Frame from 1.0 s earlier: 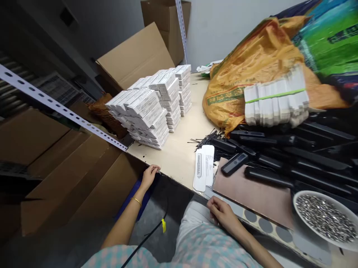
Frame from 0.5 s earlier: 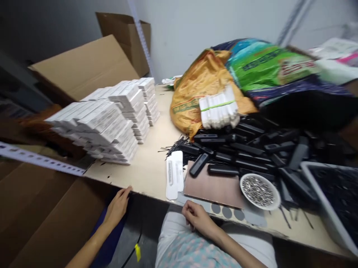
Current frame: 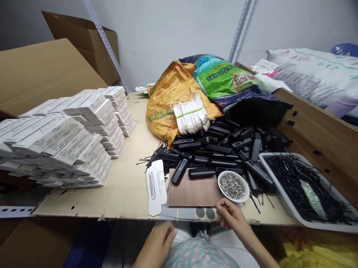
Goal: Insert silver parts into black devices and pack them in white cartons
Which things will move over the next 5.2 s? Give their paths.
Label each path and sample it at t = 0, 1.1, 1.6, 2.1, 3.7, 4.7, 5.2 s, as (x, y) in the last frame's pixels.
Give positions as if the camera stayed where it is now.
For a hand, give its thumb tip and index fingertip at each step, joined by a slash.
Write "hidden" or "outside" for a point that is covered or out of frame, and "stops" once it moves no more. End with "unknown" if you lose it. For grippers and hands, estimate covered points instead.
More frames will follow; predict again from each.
pale green cutter: (312, 199) hidden hidden hidden hidden (302, 178) (262, 142)
left hand: (179, 216)/(179, 221) (98, 146)/(102, 143) (125, 219)/(123, 218) (114, 217)/(114, 217) (103, 199)/(96, 200) (191, 112)/(189, 108) (190, 111)/(187, 109)
right hand: (217, 204)/(218, 211) (192, 201)/(194, 206) (181, 223)/(186, 227) (179, 224)/(184, 230) (183, 226)/(187, 232) (295, 186)/(293, 188) unknown

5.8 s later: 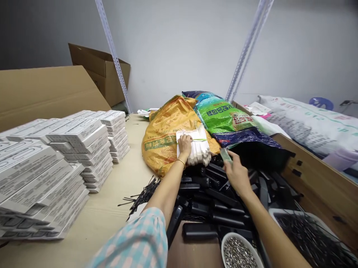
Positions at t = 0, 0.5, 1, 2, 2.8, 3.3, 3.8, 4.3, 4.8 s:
pale green cutter: (226, 156) hidden hidden hidden hidden hidden outside outside outside
left hand: (194, 140)/(193, 140) (194, 144)/(193, 144) (195, 146)/(193, 145) (195, 145)/(193, 143) (179, 148)/(170, 141) (206, 151)/(198, 139) (205, 148)/(197, 137) (210, 163)/(203, 141) (205, 170)/(196, 148)
right hand: (226, 160)/(227, 152) (199, 149)/(198, 146) (196, 149)/(197, 146) (198, 152)/(198, 145) unknown

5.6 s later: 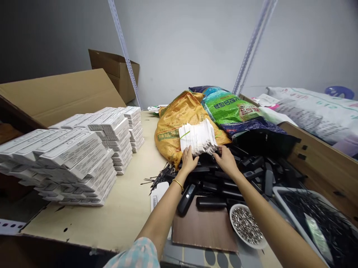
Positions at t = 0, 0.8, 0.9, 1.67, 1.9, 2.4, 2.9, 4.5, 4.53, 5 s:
small stack of flat white cartons: hidden hidden hidden (216, 138) (213, 137) (211, 138) (221, 132) (162, 217) (162, 216) (168, 190)
left hand: (198, 157)/(191, 146) (202, 139)/(187, 136) (202, 139)/(187, 135) (202, 139)/(185, 131) (204, 136)/(185, 129) (204, 134)/(186, 127) (202, 134)/(183, 128) (160, 208)/(154, 197) (162, 208)/(155, 196) (172, 148)/(168, 145)
right hand: (214, 153)/(216, 148) (202, 121)/(208, 120) (207, 120)/(213, 120) (212, 130)/(224, 119) (208, 132)/(217, 119) (207, 133)/(215, 121) (221, 124)/(221, 119) (163, 216)/(162, 199) (164, 217)/(163, 200) (196, 145)/(200, 139)

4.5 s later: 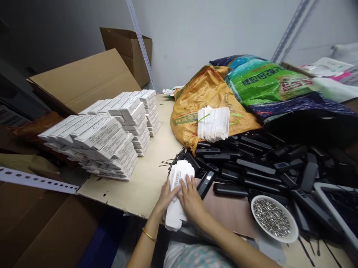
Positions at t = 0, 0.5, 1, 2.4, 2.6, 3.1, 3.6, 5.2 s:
large bundle of flat white cartons: (213, 124) (213, 120) (216, 119) (222, 111) (217, 113) (208, 113) (207, 115) (196, 116)
green strap: (204, 117) (204, 117) (204, 117) (199, 100) (195, 108) (200, 116) stops
left hand: (178, 188)/(171, 177) (187, 132)/(184, 129) (198, 118)/(211, 121) (214, 101)/(205, 101) (208, 108)/(200, 110) (200, 109)/(200, 108) (207, 117)/(198, 108) (191, 111)/(190, 111)
right hand: (179, 195)/(178, 181) (215, 130)/(220, 123) (205, 120)/(224, 109) (242, 109)/(225, 116) (238, 112)/(220, 118) (215, 119)/(216, 118) (211, 103)/(223, 103) unknown

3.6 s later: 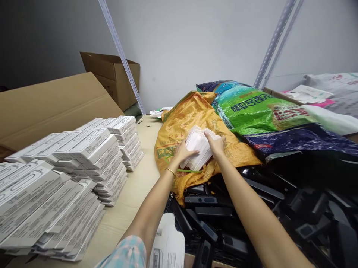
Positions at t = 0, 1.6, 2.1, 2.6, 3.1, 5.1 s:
large bundle of flat white cartons: (198, 148) (185, 149) (186, 151) (193, 152) (202, 164) (191, 156)
left hand: (199, 153)/(187, 140) (178, 144)/(178, 143) (178, 149)/(175, 145) (186, 154)/(174, 143) (195, 156)/(183, 144) (181, 149)/(172, 140)

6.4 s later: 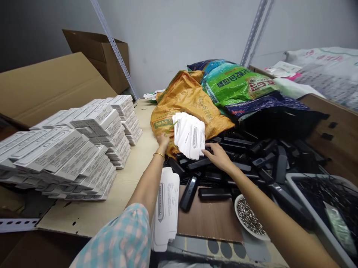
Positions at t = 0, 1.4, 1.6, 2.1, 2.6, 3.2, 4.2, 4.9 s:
long black device: (215, 194) (215, 194) (215, 194) (215, 184) (211, 198) (209, 203) (213, 208) hidden
single white carton: hidden hidden hidden hidden hidden hidden (181, 200) (211, 240)
left hand: (171, 129)/(167, 127) (177, 200)/(168, 180) (181, 201)/(174, 180) (223, 191)/(230, 187) (202, 189)/(204, 187) (207, 205)/(202, 193) (185, 208)/(175, 183) (206, 209)/(202, 196)
right hand: (204, 151)/(204, 147) (221, 201)/(217, 196) (220, 193)/(216, 186) (255, 214)/(255, 217) (236, 209)/(234, 210) (238, 215)/(236, 213) (192, 184)/(194, 186) (209, 194)/(203, 197)

